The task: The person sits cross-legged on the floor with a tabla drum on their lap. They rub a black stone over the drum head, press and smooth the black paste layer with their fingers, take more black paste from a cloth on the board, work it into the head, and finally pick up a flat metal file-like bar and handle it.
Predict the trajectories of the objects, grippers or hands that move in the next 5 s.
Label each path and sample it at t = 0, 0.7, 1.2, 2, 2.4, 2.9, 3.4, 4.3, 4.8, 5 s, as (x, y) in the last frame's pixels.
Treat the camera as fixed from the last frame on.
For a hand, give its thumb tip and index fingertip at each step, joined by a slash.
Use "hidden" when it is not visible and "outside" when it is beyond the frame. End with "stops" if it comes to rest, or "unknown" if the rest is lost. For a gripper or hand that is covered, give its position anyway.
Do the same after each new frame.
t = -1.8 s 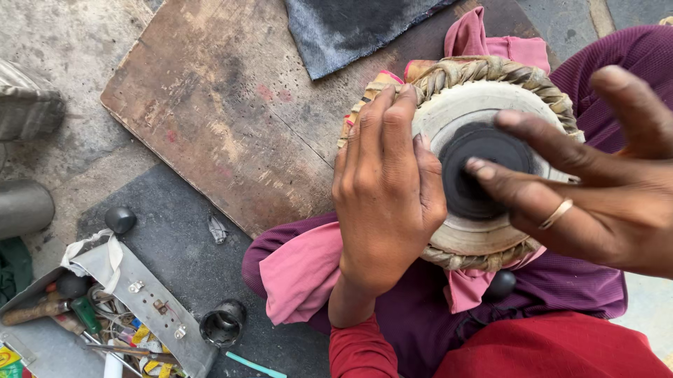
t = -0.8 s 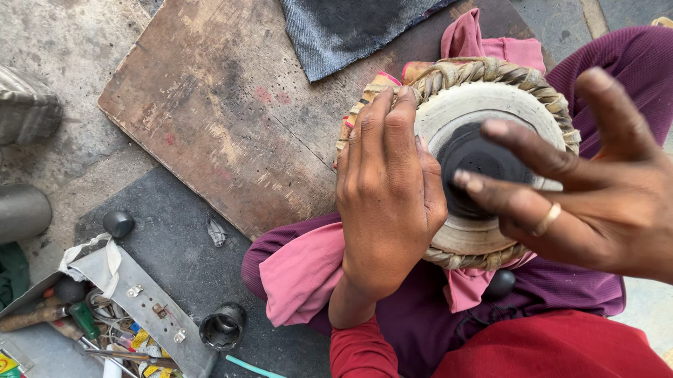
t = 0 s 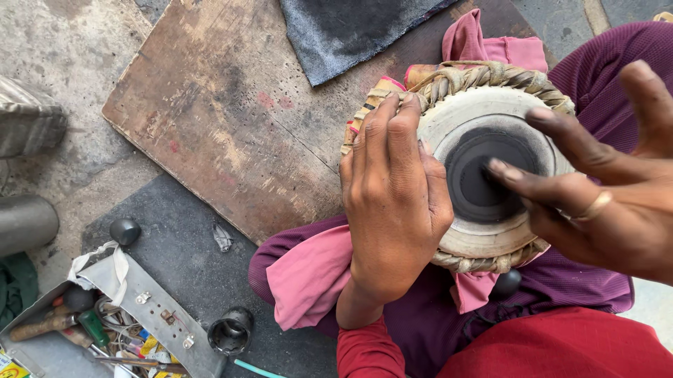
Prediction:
left hand: (422, 155)/(410, 106) (422, 149)/(411, 93) (423, 159)/(409, 109) (419, 152)/(407, 100) (417, 152)/(408, 101) (421, 156)/(410, 100) (415, 155)/(406, 108) (413, 136)/(389, 78) (410, 142)/(392, 88) (397, 144)/(376, 97)
right hand: (530, 196)/(502, 169) (525, 201)/(506, 171) (518, 208)/(496, 183) (524, 192)/(502, 166) (505, 218)/(486, 192) (520, 206)/(500, 183) (524, 194)/(501, 165) (508, 214)/(504, 170) (542, 189)/(542, 144) (540, 173)/(530, 139)

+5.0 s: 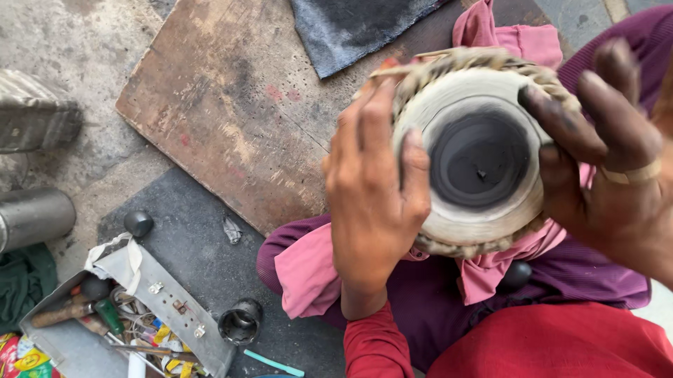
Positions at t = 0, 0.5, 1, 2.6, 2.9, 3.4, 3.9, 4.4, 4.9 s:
tabla drum: (475, 154) (471, 154) (467, 153) (469, 153) (467, 155) (467, 155) (478, 155) (467, 151) (460, 161)
pink cloth: (309, 270) (309, 270) (309, 270) (309, 270) (309, 270) (309, 270) (309, 270) (544, 223) (458, 280)
left hand: (405, 134)/(385, 86) (425, 107)/(404, 73) (418, 122)/(403, 87) (415, 120)/(402, 87) (414, 123)/(402, 88) (413, 124)/(400, 88) (398, 116)/(387, 77) (384, 103)/(380, 74) (394, 135)/(363, 87)
right hand: (552, 164)/(542, 128) (515, 193)/(521, 160) (545, 177)/(514, 163) (520, 219)/(488, 192) (524, 200)/(497, 169) (518, 199)/(496, 169) (572, 180)/(599, 133) (597, 192)/(646, 147) (599, 188)/outside

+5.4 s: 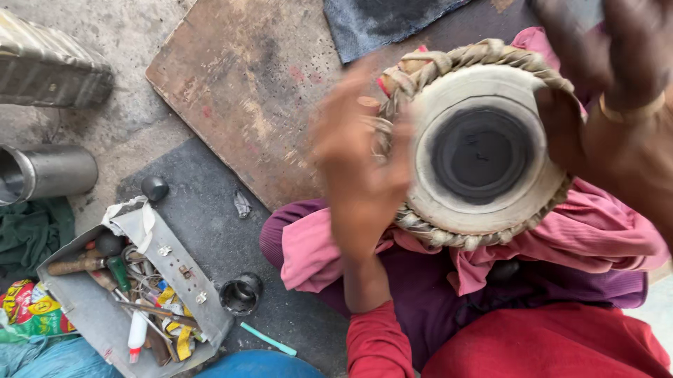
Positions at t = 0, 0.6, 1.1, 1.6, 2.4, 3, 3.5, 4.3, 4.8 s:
left hand: (411, 109)/(386, 74) (438, 108)/(425, 70) (440, 103)/(428, 67) (441, 106)/(428, 69) (439, 110)/(428, 76) (436, 113)/(426, 77) (434, 113)/(425, 79) (386, 116)/(358, 91) (439, 88)/(412, 50)
right hand: (540, 107)/(553, 31) (529, 191)/(492, 171) (531, 190)/(503, 170) (533, 197)/(505, 165) (539, 185)/(508, 155) (515, 207)/(484, 177) (509, 227)/(489, 194) (570, 124)/(599, 72) (520, 203)/(505, 179)

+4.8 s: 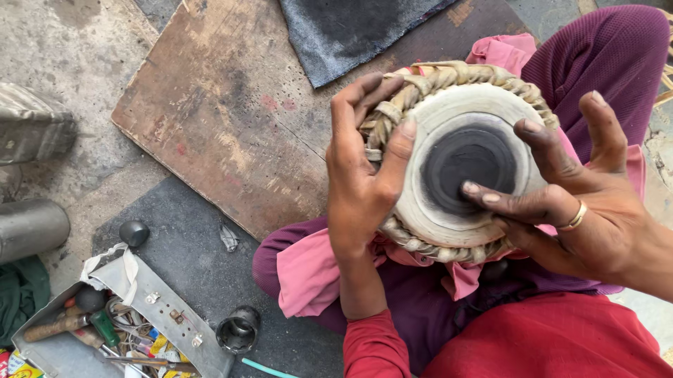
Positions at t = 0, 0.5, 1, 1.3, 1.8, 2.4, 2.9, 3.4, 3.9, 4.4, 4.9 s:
tabla drum: (463, 163) (462, 163) (461, 163) (458, 163) (461, 163) (464, 164) (462, 164) (466, 157) (468, 144) stops
left hand: (410, 113)/(379, 78) (412, 124)/(390, 106) (413, 123)/(392, 105) (412, 123)/(391, 97) (413, 121)/(392, 104) (410, 121)/(390, 104) (409, 120)/(390, 100) (393, 132)/(369, 103) (400, 132)/(376, 94) (424, 136)/(387, 107) (418, 134)/(382, 115)
right hand: (499, 208)/(483, 188) (514, 182)/(495, 158) (509, 199)/(478, 188) (511, 184)/(496, 165) (501, 199)/(476, 191) (510, 216)/(491, 206) (508, 177)/(498, 165) (539, 155)/(534, 114) (527, 156)/(514, 109) (516, 193)/(481, 166) (502, 203)/(478, 176)

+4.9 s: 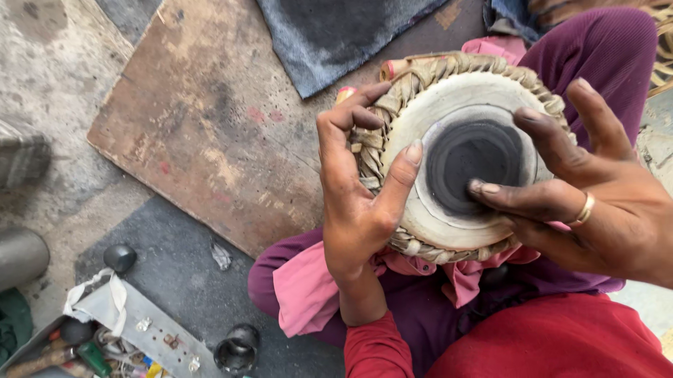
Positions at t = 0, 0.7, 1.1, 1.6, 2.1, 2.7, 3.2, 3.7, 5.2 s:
left hand: (415, 148)/(377, 129) (411, 152)/(374, 134) (413, 150)/(378, 137) (413, 148)/(379, 139) (412, 150)/(379, 138) (413, 151)/(380, 139) (412, 151)/(382, 141) (410, 148)/(379, 138) (404, 150)/(380, 150)
right hand: (502, 212)/(477, 187) (505, 207)/(478, 178) (500, 199)/(472, 179) (501, 217)/(472, 195) (505, 196)/(486, 178) (506, 194)/(485, 166) (505, 200)/(473, 183) (498, 205)/(481, 194) (495, 215)/(476, 196)

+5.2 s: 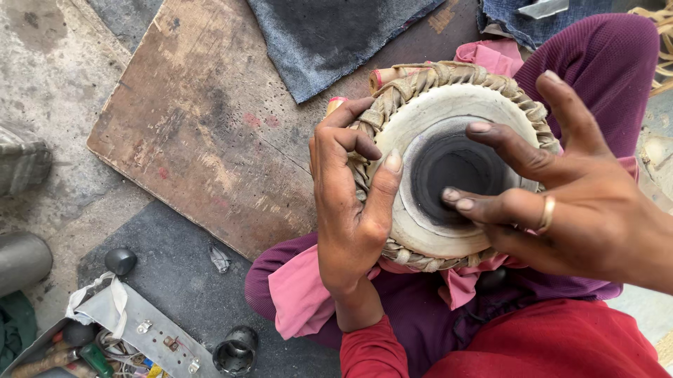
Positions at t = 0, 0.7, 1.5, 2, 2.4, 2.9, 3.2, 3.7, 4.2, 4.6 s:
tabla drum: (454, 167) (448, 165) (425, 150) stops
black-stained denim cloth: (332, 33) (332, 33) (332, 33) (332, 33) (332, 33) outside (301, 3) outside stops
left hand: (393, 158)/(370, 158) (390, 153)/(364, 124) (228, 212)/(213, 217) (287, 202)/(272, 198) stops
right hand: (485, 222)/(465, 205) (497, 256)/(493, 205) (567, 272)/(647, 200) (583, 48)/outside outside outside outside (355, 3)/outside (378, 4)/outside outside

